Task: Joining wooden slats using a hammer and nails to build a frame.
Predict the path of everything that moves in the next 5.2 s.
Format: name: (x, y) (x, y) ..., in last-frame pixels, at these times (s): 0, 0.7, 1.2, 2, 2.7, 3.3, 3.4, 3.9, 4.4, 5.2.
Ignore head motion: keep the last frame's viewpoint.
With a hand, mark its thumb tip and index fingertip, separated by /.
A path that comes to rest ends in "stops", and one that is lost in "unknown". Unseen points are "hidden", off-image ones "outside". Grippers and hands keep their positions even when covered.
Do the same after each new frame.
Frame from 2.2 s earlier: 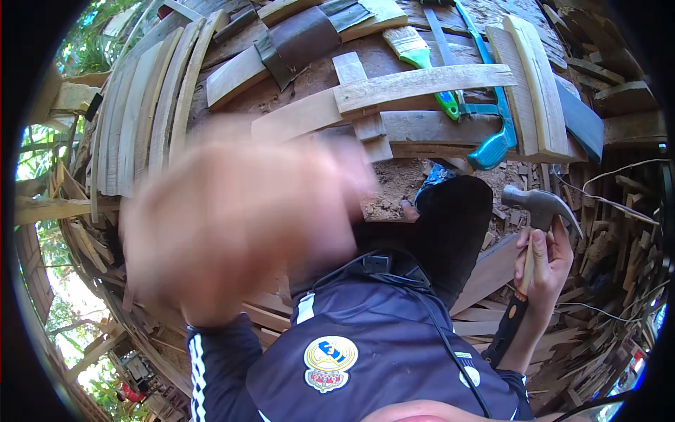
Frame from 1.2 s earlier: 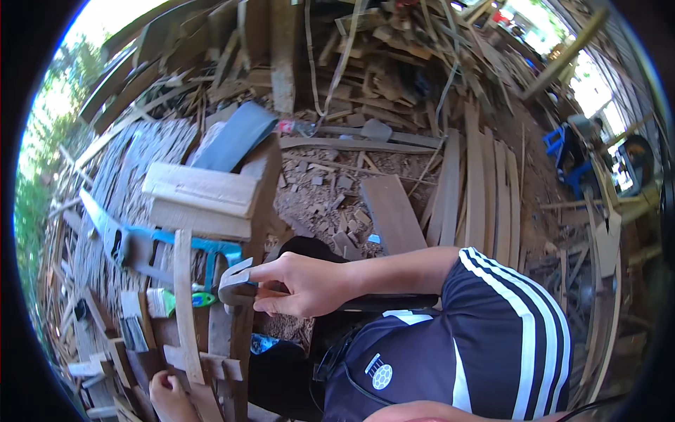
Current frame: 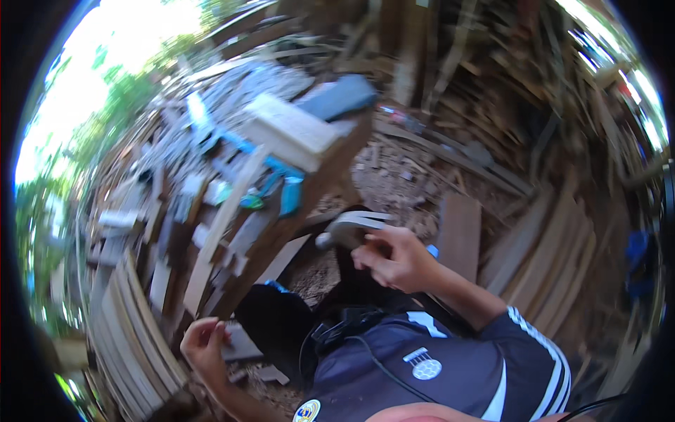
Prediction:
claw hammer with black grip: (364, 248) (396, 250) (383, 253) (311, 247) (270, 239) (245, 244) (241, 243) (245, 243) (297, 240) (286, 217)
left hand: (219, 322)/(214, 319) (229, 318)/(224, 312) (213, 310)/(207, 305) (213, 249)/(211, 247) (218, 247)/(214, 244) (217, 245)/(197, 233) (218, 244)/(198, 232) (219, 247)/(199, 237) (214, 255)/(204, 246) (207, 263)/(204, 264)
right hand: (360, 255)/(356, 253) (373, 245)/(360, 228) (359, 255)/(346, 234) (286, 235)/(284, 209) (250, 229)/(240, 201) (208, 237)/(198, 214) (205, 236)/(196, 210) (214, 241)/(205, 214) (266, 231)/(260, 215) (275, 217)/(271, 206)

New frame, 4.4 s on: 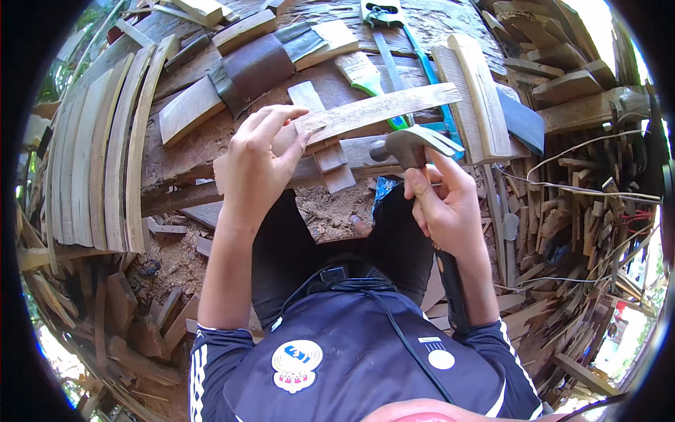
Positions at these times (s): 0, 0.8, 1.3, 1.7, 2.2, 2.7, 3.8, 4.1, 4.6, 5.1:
claw hammer with black grip: (432, 216) (407, 161) (395, 129) (395, 141) (395, 156) (394, 171) (389, 175) (387, 180) (397, 193) (403, 162)
long pale wooden slat: (378, 109) (378, 109) (378, 109) (378, 109) (378, 109) (378, 109) (378, 96) (384, 99) (392, 96) (369, 104)
tan wooden slat: (248, 158) (248, 158) (248, 158) (248, 158) (248, 158) (248, 158) (250, 165) (245, 162) (241, 167) (239, 175)
left hand: (306, 133)/(302, 112) (287, 134)/(280, 132) (249, 194)/(246, 183) (209, 276)/(211, 268) (205, 288)/(208, 274) (236, 275)/(229, 264) (315, 113)/(315, 103) (312, 116)/(313, 105) (314, 117)/(316, 108) (320, 117)/(303, 72)
right hand: (410, 176)/(408, 148) (401, 153)/(398, 135) (393, 129)/(391, 105) (394, 114)/(396, 94) (406, 99)/(413, 84) (383, 132)/(388, 119) (371, 163)/(376, 147) (369, 163)/(375, 143) (392, 155)/(387, 149) (365, 120)/(367, 91)

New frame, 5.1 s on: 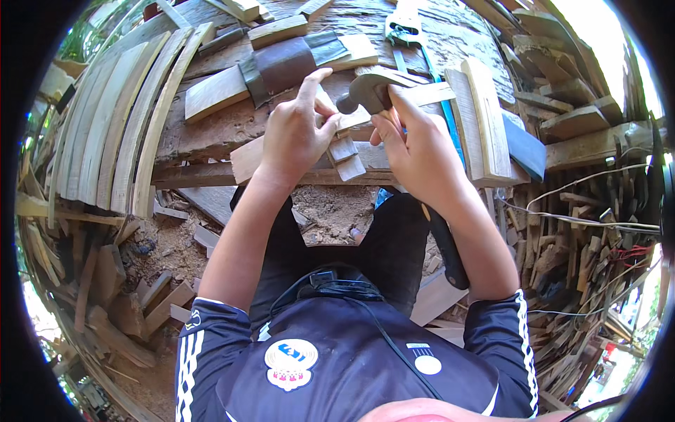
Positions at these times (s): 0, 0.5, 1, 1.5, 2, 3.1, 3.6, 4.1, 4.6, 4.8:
claw hammer with black grip: (406, 164) (419, 155) (429, 190) (423, 213) (430, 195) (427, 157) (418, 192) (418, 212) (417, 218) (414, 217)
long pale wooden slat: (401, 100) (401, 100) (401, 100) (382, 100) (369, 99) (375, 106) (381, 106) stops
tan wooden slat: (253, 158) (253, 158) (253, 158) (282, 146) (285, 140) (289, 140) (278, 138) stops
left hand: (336, 117)/(327, 74) (337, 115)/(324, 73) (336, 119)/(328, 79) (285, 179)/(263, 132) (287, 165)/(266, 128) (288, 163)/(271, 125) (279, 146)/(266, 110) (321, 73)/(325, 70) (315, 61)/(321, 61) (318, 53)/(320, 51)
right hand: (376, 121)/(382, 97) (377, 108)/(387, 76) (406, 147)/(410, 134) (410, 174)/(410, 159) (414, 153)/(421, 135) (404, 102)/(409, 86) (404, 148)/(406, 139) (409, 171)/(415, 157) (408, 180)/(417, 160) (405, 180)/(414, 160)

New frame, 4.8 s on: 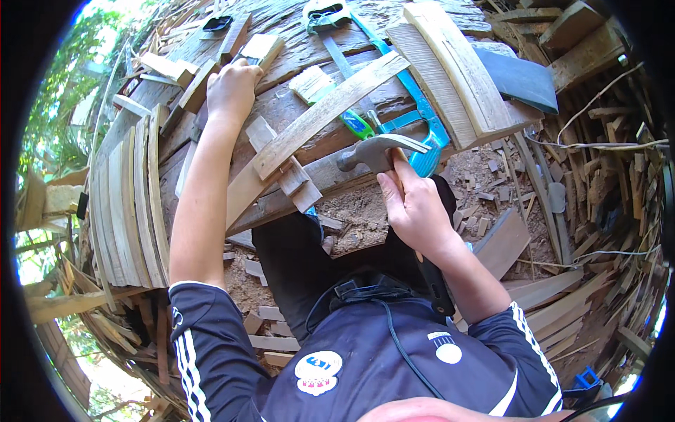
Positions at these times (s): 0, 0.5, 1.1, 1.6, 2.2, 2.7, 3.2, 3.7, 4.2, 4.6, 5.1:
claw hammer with black grip: (406, 216) (406, 215) (406, 209) (404, 211) (400, 212) (403, 213) (406, 207) (402, 206) (386, 197) (335, 165) (331, 159)
long pale wooden slat: (329, 110) (329, 110) (329, 110) (345, 94) (342, 69) (339, 67) (313, 90) stops
tan wooden slat: (243, 190) (243, 190) (243, 190) (259, 178) (221, 177) (227, 170) (221, 180) stops
short wooden block: (285, 167) (285, 167) (285, 167) (285, 167) (282, 170) (257, 121) (276, 150) stops
left hand: (258, 80)/(261, 77) (274, 93)/(266, 92) (270, 115)/(268, 109) (305, 142)/(306, 102) (305, 124)/(306, 123) (302, 119)/(301, 122) (257, 131)/(256, 124) (262, 121)/(263, 110) (268, 120)/(268, 111) (272, 120)/(244, 95) (272, 120)/(246, 99)
right hand: (381, 180)/(388, 151) (381, 177)/(388, 149) (384, 174)/(390, 148) (382, 174)/(389, 146) (378, 173)/(385, 147) (380, 173)/(387, 144) (383, 173)/(388, 147) (373, 174)/(374, 146) (344, 157)/(345, 133) (271, 121)/(272, 96) (271, 118)/(272, 92)

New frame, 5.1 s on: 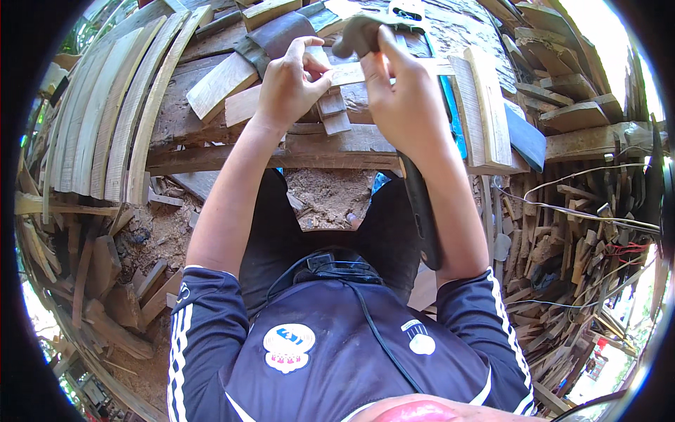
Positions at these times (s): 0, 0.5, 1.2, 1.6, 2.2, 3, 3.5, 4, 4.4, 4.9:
claw hammer with black grip: (395, 127) (419, 160) (410, 186) (408, 186) (394, 125) (402, 117) (411, 179) (424, 172) (417, 167) (417, 167)
long pale wooden slat: (388, 69) (388, 69) (395, 70) (402, 69) (397, 65) stops
tan wooden slat: (244, 104) (244, 104) (251, 87) (257, 75) (255, 81) stops
short wooden block: (329, 100) (329, 100) (336, 90) (338, 82) stops
left hand: (332, 73)/(322, 42) (332, 74)/(326, 53) (347, 87)/(330, 59) (343, 70)/(337, 49) (343, 62)/(343, 58) (341, 63)/(341, 60) (313, 81)/(308, 66) (273, 207)/(252, 185) (283, 210)/(250, 179) (280, 209)/(249, 181)
right hand: (368, 67)/(373, 49) (402, 105)/(406, 89) (399, 139)/(403, 124) (398, 138)/(405, 120) (366, 56)/(376, 34) (379, 52)/(388, 35) (402, 140)/(407, 121) (412, 131)/(421, 112) (402, 132)/(414, 113) (407, 127)/(417, 108)

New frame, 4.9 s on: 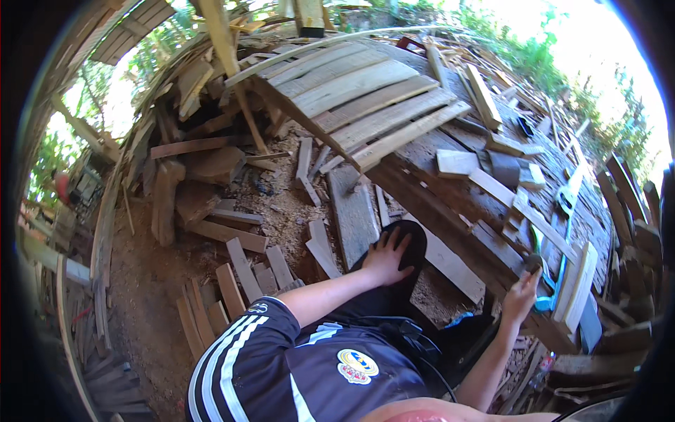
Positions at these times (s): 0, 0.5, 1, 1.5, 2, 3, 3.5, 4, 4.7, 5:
claw hammer with black grip: (515, 306) (506, 298) (502, 297) (503, 295) (506, 297) (514, 301) (523, 310) (543, 268) (537, 270) (539, 271)
left hand: (409, 271)/(407, 236) (407, 272)/(411, 265) (407, 269)/(394, 271) (512, 209)/(514, 191) (513, 208)/(515, 199) (520, 221)/(524, 207) stops
right hand: (527, 273)/(538, 266) (522, 267)/(533, 261) (521, 266)/(533, 261) (517, 269)/(529, 264) (520, 271)/(532, 265) (525, 271)/(536, 265) (543, 266)/(544, 263) (554, 205)/(557, 201) (549, 198)/(549, 193) (548, 199)/(550, 192)

